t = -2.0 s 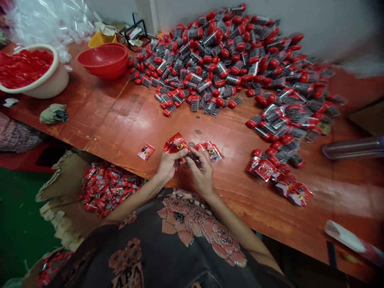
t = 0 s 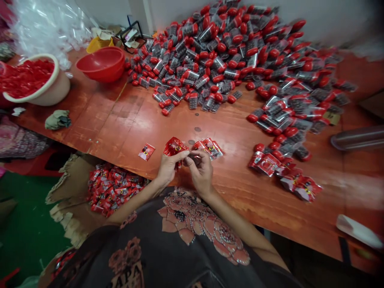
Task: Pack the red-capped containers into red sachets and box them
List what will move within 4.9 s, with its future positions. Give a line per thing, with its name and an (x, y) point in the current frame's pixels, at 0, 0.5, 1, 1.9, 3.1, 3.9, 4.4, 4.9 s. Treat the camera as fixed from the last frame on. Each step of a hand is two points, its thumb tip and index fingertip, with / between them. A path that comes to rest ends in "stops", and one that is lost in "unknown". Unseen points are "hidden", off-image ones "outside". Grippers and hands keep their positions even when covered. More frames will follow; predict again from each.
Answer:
bunch of red sachets: (170, 150) (171, 149) (168, 151) (167, 152) (174, 149) (177, 149) (174, 134) (173, 135)
red printed sachet: (178, 147) (180, 145) (183, 147) (181, 152) (184, 146) (192, 152) hidden hidden
red-capped clear container: (187, 157) (189, 153) (191, 156) (189, 159) (194, 153) (199, 161) hidden hidden
left hand: (188, 151)/(184, 146) (186, 148)/(182, 150) (177, 142)/(176, 154) (175, 144)/(173, 154) (191, 153)/(187, 153) (186, 147)/(188, 138) (183, 132)/(181, 131) unknown
right hand: (188, 159)/(191, 152) (190, 157)/(191, 145) (195, 157)/(193, 148) (194, 162)/(190, 153) (194, 154)/(193, 146) (194, 142)/(195, 131) (187, 116)/(186, 114) (189, 113)/(190, 109)

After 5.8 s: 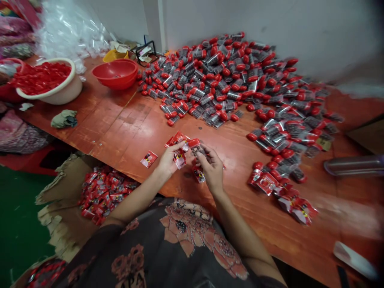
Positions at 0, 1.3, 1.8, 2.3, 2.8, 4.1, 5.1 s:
bunch of red sachets: (177, 147) (179, 152) (180, 154) (179, 155) stops
red-capped clear container: (197, 148) (204, 155) (204, 158) (201, 161) stops
left hand: (186, 142)/(185, 142) (187, 144)/(185, 147) (187, 148)/(187, 150) (186, 149)/(187, 152) (187, 148)/(187, 151) (190, 152)/(188, 151) (195, 162)/(191, 153)
right hand: (199, 153)/(199, 144) (204, 162)/(207, 150) (204, 166)/(207, 154) (202, 168)/(204, 156) (202, 170)/(206, 157) (203, 172)/(203, 159) (203, 170)/(205, 154)

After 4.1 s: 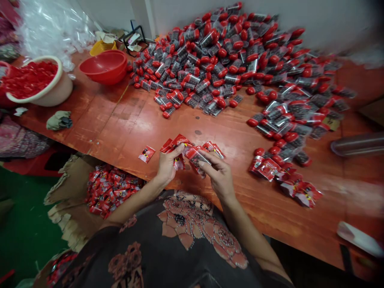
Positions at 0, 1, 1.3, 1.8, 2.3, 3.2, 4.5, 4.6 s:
bunch of red sachets: (171, 149) (174, 150) (172, 151) (180, 155) (176, 155) (176, 157) (174, 161) (175, 161)
red-capped clear container: (196, 158) (198, 156) (204, 153) (207, 159) (199, 166) stops
left hand: (184, 144)/(183, 143) (191, 154)/(186, 145) (180, 143)/(178, 146) (185, 157)/(183, 158) (183, 151)/(182, 154) (184, 153)/(183, 158) stops
right hand: (200, 163)/(198, 150) (199, 162)/(201, 144) (208, 158)/(208, 145) (210, 166)/(211, 154) (202, 172)/(202, 158) (203, 178)/(205, 163) (204, 174)/(205, 160) (203, 174)/(204, 159)

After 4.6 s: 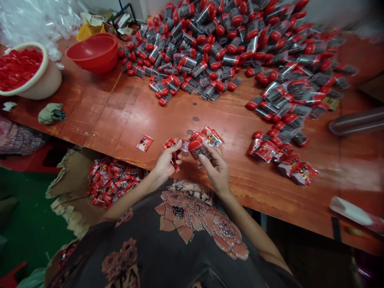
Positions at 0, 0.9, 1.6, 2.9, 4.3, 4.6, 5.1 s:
bunch of red sachets: (173, 147) (169, 146) (171, 146) (171, 144) (176, 145) (180, 147) (178, 153)
red-capped clear container: (199, 150) (195, 155) (190, 152) (192, 153) (193, 155) (192, 155) (198, 154)
red printed sachet: (184, 146) (182, 143) (181, 143) (182, 143) (184, 145) (187, 145) (193, 141)
left hand: (182, 141)/(181, 146) (185, 144)/(181, 149) (188, 151)/(179, 153) (187, 147)/(181, 149) (194, 153)/(190, 143) (198, 157)/(195, 146) (192, 151)/(189, 156)
right hand: (201, 157)/(202, 142) (200, 160)/(198, 148) (197, 161)/(195, 145) (192, 161)/(191, 147) (192, 163)/(194, 147) (192, 163)/(195, 148) (200, 158)/(202, 145)

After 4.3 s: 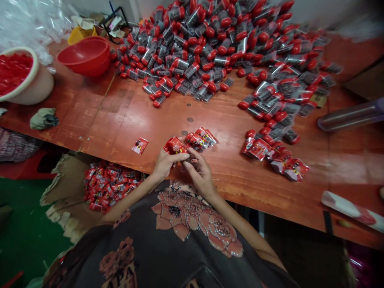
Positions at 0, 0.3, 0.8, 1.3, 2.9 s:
bunch of red sachets: (170, 147) (174, 149) (173, 154) (170, 149) (177, 146)
red printed sachet: (178, 146) (180, 147) (187, 142) (181, 147) (186, 144)
left hand: (188, 154)/(184, 144) (192, 158)/(189, 148) (186, 152)/(183, 157) stops
right hand: (186, 164)/(188, 149) (186, 164)/(189, 150) (194, 159)/(196, 146) (189, 160)/(194, 145) (192, 162)/(194, 148)

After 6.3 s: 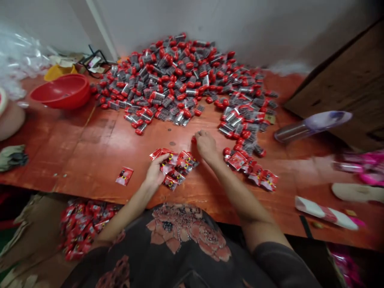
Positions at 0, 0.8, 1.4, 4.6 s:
red-capped clear container: (196, 138) (187, 166) (185, 170) hidden
left hand: (169, 154)/(168, 153) (171, 159)/(171, 159) (180, 168)/(174, 166) unknown
right hand: (199, 138)/(196, 137) (187, 168)/(184, 157) (185, 174)/(183, 166) unknown

